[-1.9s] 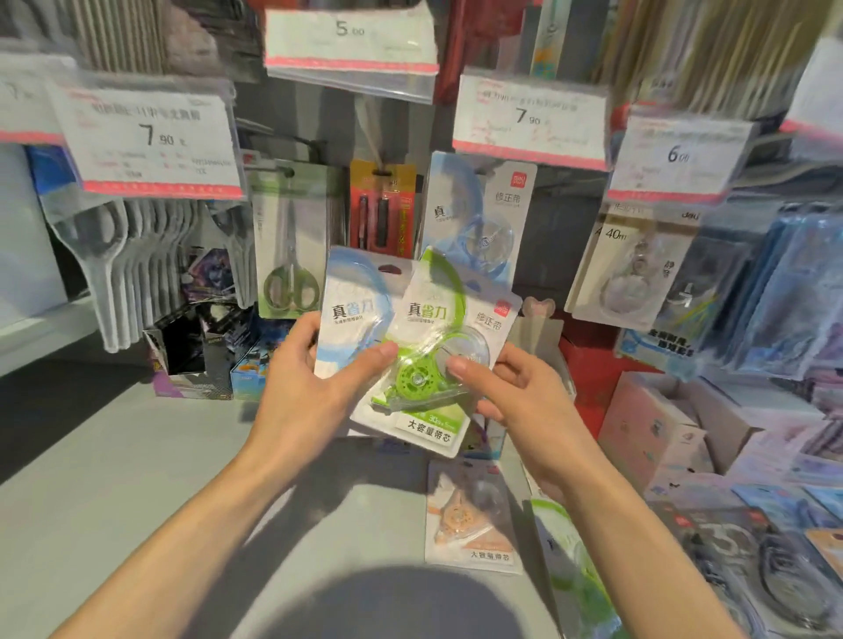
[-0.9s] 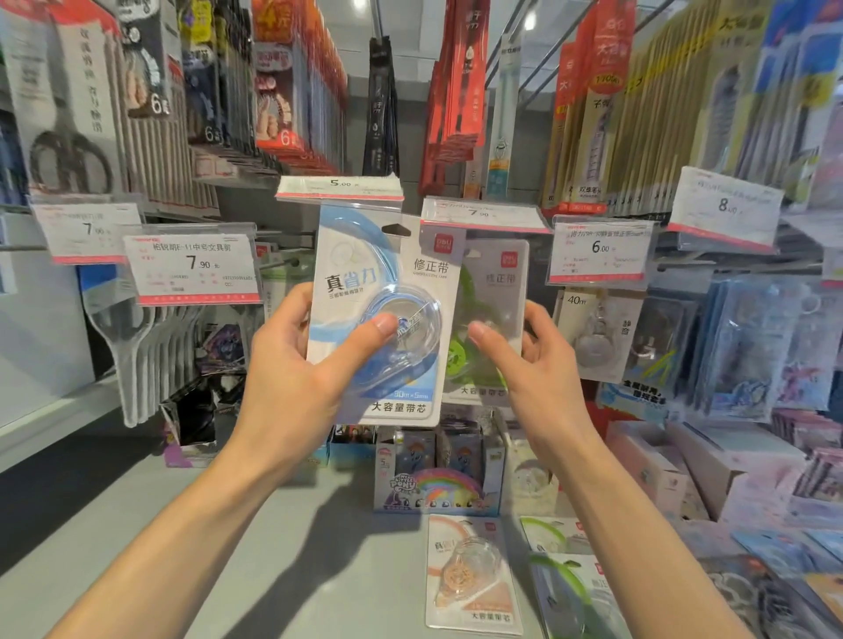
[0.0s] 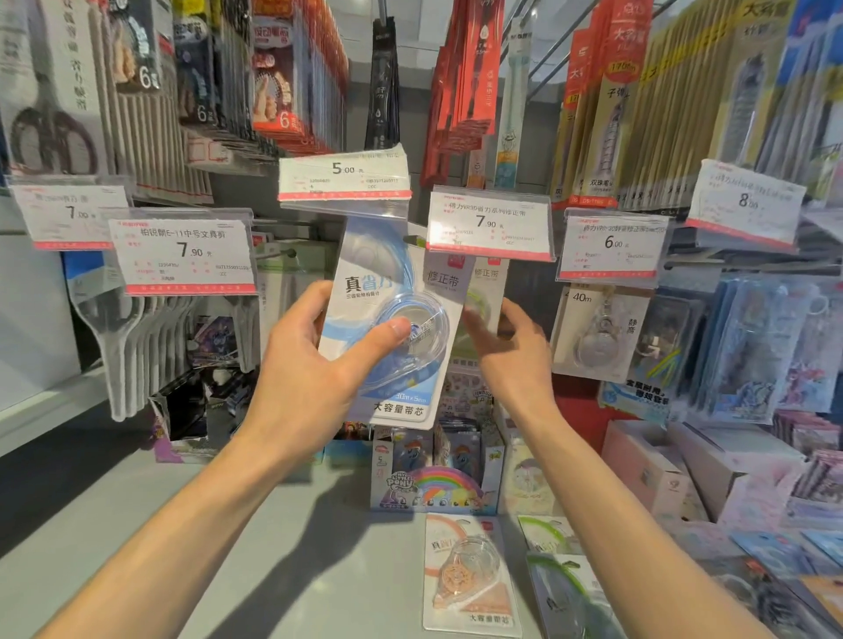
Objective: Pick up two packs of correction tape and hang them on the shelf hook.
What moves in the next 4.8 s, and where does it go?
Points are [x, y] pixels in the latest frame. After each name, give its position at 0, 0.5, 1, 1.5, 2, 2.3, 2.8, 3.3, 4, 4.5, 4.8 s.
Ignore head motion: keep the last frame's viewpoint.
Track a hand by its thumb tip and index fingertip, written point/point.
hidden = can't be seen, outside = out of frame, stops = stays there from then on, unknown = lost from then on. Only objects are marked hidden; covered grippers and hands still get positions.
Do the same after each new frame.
green correction tape pack: [479, 306] [461, 320] [438, 339] hidden hidden hidden hidden hidden hidden hidden hidden
blue and white correction tape pack: [393, 323] [440, 342] [498, 351] [480, 309] [467, 311] [457, 306] stops
orange and white correction tape pack: [469, 573] [469, 573] [469, 573] [469, 573] [469, 573] [469, 573] [469, 573] [469, 573] [479, 573] [471, 542] [485, 510]
7.90 price tag: [490, 224] [490, 224] [490, 224] [495, 207] [486, 228] stops
left hand: [401, 324]/[381, 290] [445, 338]/[430, 318] [454, 286]/[446, 267] [456, 265]/[455, 237] [425, 290]/[423, 271] [416, 302]/[403, 266] [429, 291]/[410, 264] [392, 332]/[390, 313] [498, 594]/[459, 553] [493, 568]/[469, 494] [490, 513]/[456, 448]
right hand: [464, 298]/[478, 299] [496, 333]/[476, 339] [522, 356]/[535, 341] [513, 303]/[529, 286] [492, 312]/[505, 302] [478, 316]/[502, 283] [472, 298]/[497, 284] [505, 343]/[506, 338] [530, 527]/[522, 533] [506, 504]/[501, 501] [516, 484]/[505, 480]

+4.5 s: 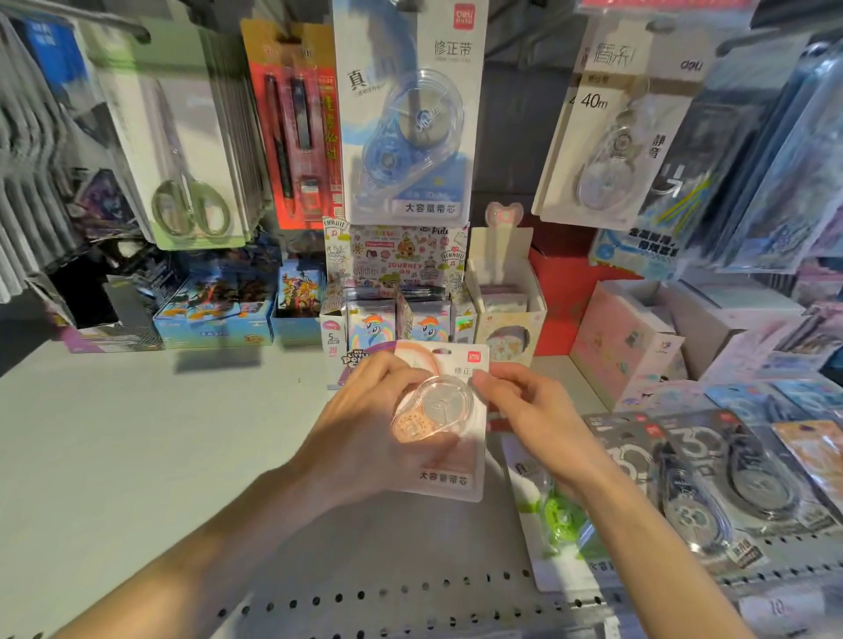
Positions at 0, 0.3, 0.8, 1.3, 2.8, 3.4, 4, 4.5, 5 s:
orange and white correction tape pack: [435, 419] [450, 386] [440, 383] [426, 398] [321, 272] [257, 84] [246, 53] [251, 91] [396, 174]
green correction tape pack: [556, 514] [556, 514] [556, 514] [579, 500] [501, 258] [530, 81] [468, 33] [427, 88] [395, 87]
left hand: [459, 444]/[433, 369] [456, 390]/[417, 319] [435, 374]/[431, 358] [416, 382]/[414, 368] [321, 261]/[310, 241] [224, 48]/outside outside [249, 64]/[220, 22] [388, 151]/[376, 139]
right hand: [476, 378]/[471, 374] [488, 355]/[476, 352] [525, 405]/[519, 412] [517, 402]/[516, 414] [495, 300]/[495, 275] [499, 194]/[521, 149] [463, 113]/[493, 65] [419, 116]/[449, 134] [434, 182]/[435, 170]

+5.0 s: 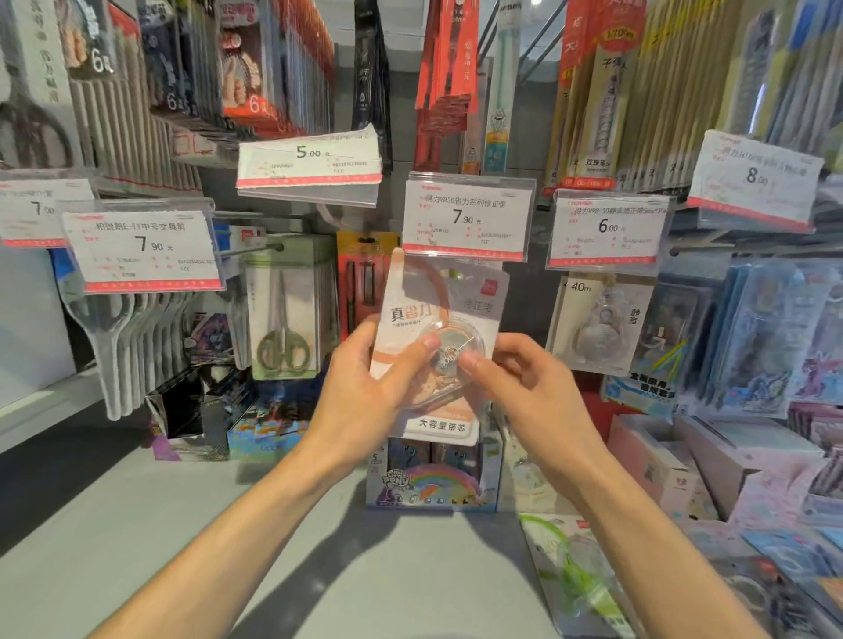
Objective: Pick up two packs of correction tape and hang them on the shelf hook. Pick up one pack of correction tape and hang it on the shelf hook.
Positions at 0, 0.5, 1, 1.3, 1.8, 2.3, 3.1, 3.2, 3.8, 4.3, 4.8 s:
orange and white correction tape pack: [439, 345] [489, 337] [467, 301] [458, 301] [449, 305] stops
green correction tape pack: [442, 307] [417, 319] hidden hidden hidden hidden hidden hidden hidden hidden hidden
green correction tape pack: [574, 576] [574, 576] [574, 576] [574, 576] [574, 576] [574, 576] [574, 576] [574, 576] [518, 596] [482, 562] [454, 480]
7.90 price tag: [468, 217] [471, 201] [475, 193] [474, 200] [469, 216] stops
left hand: [435, 337]/[426, 325] [408, 239]/[411, 229] [403, 231]/[409, 215] [405, 245]/[408, 226] [410, 298]/[397, 261] [417, 301]/[401, 270] [441, 461]/[444, 466] [453, 478]/[459, 484] [431, 509]/[440, 514] [448, 522]/[437, 507] [421, 449]/[429, 434]
right hand: [464, 353]/[465, 342] [516, 339]/[524, 326] [492, 292]/[515, 273] [474, 293]/[494, 281] [463, 310]/[496, 268] [458, 301]/[489, 275] [571, 466]/[567, 473] [576, 500]/[571, 505] [504, 564]/[513, 540] [475, 556]/[485, 512] [465, 482]/[480, 435]

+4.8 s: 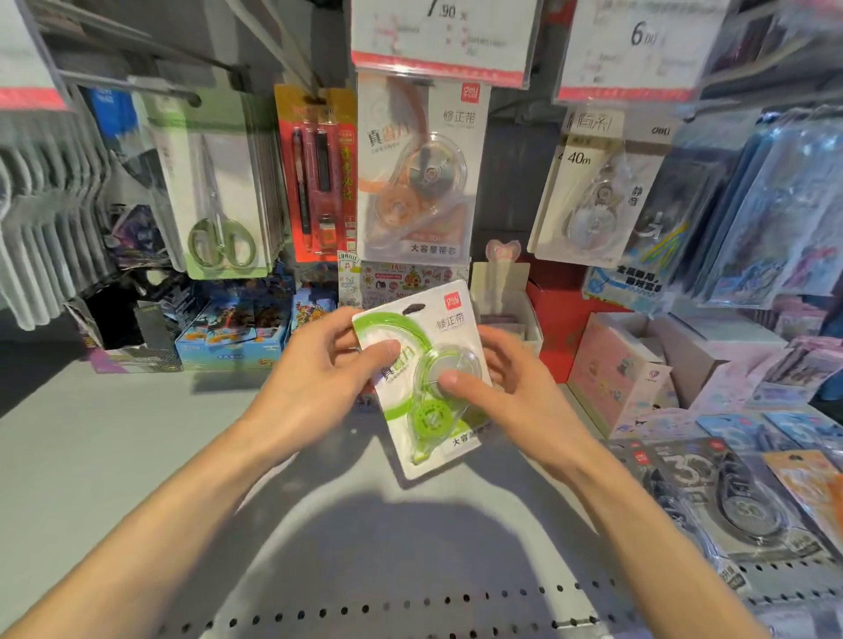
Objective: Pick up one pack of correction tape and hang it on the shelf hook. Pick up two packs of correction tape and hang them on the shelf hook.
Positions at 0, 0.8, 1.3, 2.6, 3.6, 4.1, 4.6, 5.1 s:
green correction tape pack: [427, 379] [500, 227] [451, 156] [419, 166] [411, 185] stops
7.90 price tag: [444, 24] [444, 24] outside [475, 41] stops
left hand: [389, 349]/[398, 332] [377, 94]/[372, 57] [365, 14]/outside [386, 153]/[368, 131] [321, 255]/[320, 243] [312, 399]/[323, 404] [535, 457]/[562, 471] [785, 424]/[804, 430]
right hand: [438, 381]/[455, 333] [500, 246]/[507, 214] [451, 184]/[472, 156] [452, 149]/[473, 132] [501, 280]/[500, 277] [497, 452]/[481, 450] [690, 473]/[668, 476] outside

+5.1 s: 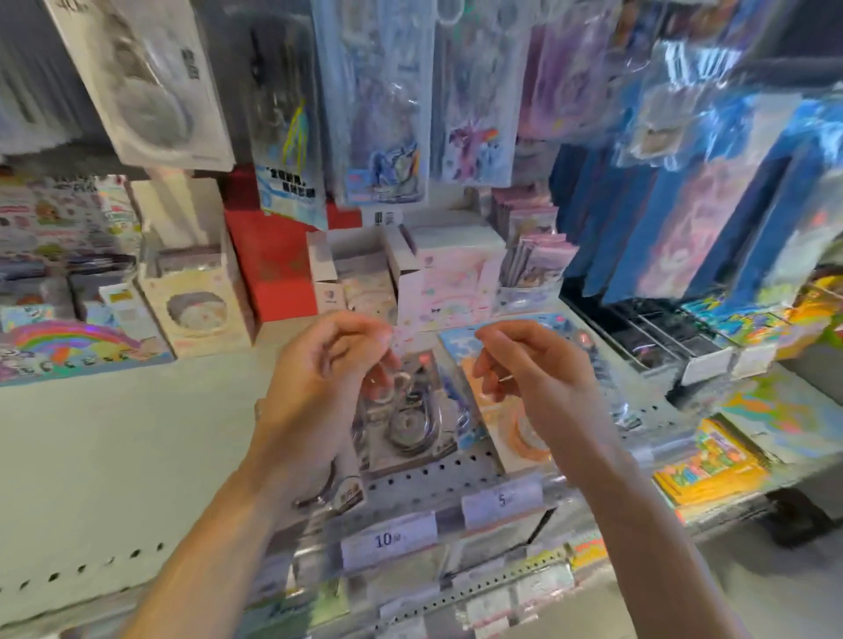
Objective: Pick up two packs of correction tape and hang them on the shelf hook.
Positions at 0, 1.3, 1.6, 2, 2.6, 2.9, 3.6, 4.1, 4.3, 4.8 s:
gray 30 m correction tape pack: hidden [602, 315] [581, 285] [556, 274] [564, 280] [558, 279] [137, 451] hidden hidden hidden
blue 30 m correction tape pack: [566, 347] [566, 347] [566, 347] [555, 349] [569, 290] [563, 292] [382, 374] outside outside outside
left hand: [381, 333]/[392, 338] [568, 275]/[561, 282] [572, 296]/[553, 280] [539, 281]/[514, 273] [553, 269]/[491, 257] [550, 287]/[516, 269] [224, 423]/[193, 380] outside outside outside
right hand: [489, 334]/[480, 344] [593, 264]/[595, 274] [588, 244]/[584, 255] [547, 357]/[565, 321] [573, 317]/[582, 270] [584, 294]/[580, 260] [400, 406]/[413, 346] outside/[14, 389] outside outside

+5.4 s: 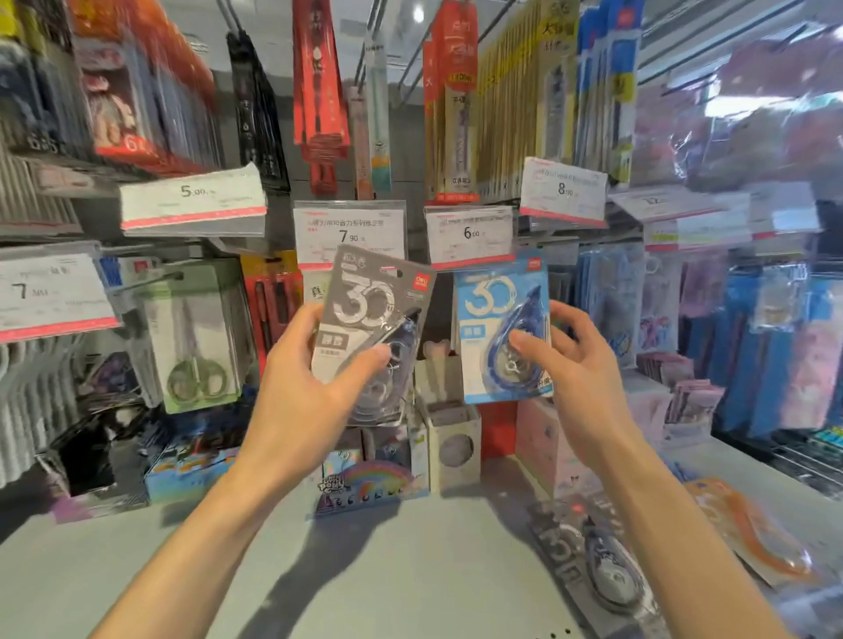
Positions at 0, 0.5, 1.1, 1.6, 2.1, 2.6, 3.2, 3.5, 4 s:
gray 30 m correction tape pack: [369, 333] [400, 304] [394, 287] [389, 297] [439, 339] [495, 337] [463, 296] [453, 302] [437, 300]
blue 30 m correction tape pack: [503, 331] [539, 305] [485, 300] [450, 306] [447, 320] [442, 338] [442, 338] [442, 338] hidden
6.00 price tag: [470, 236] [484, 218] [480, 219] [474, 236] [474, 236] [474, 236] [475, 215] [464, 229] [463, 233]
left hand: [386, 349]/[370, 312] [413, 318]/[395, 274] [409, 300]/[391, 257] [406, 306]/[384, 264] [449, 350]/[433, 320] [459, 309]/[438, 271] [448, 261]/[449, 239] [432, 287]/[434, 266] [361, 318]/[308, 293]
right hand: [514, 338]/[533, 310] [540, 316]/[550, 280] [479, 301]/[486, 269] [445, 304]/[463, 287] [464, 369]/[462, 351] [518, 354]/[520, 340] [487, 301]/[492, 283] [469, 307]/[481, 292] [433, 321]/[457, 304]

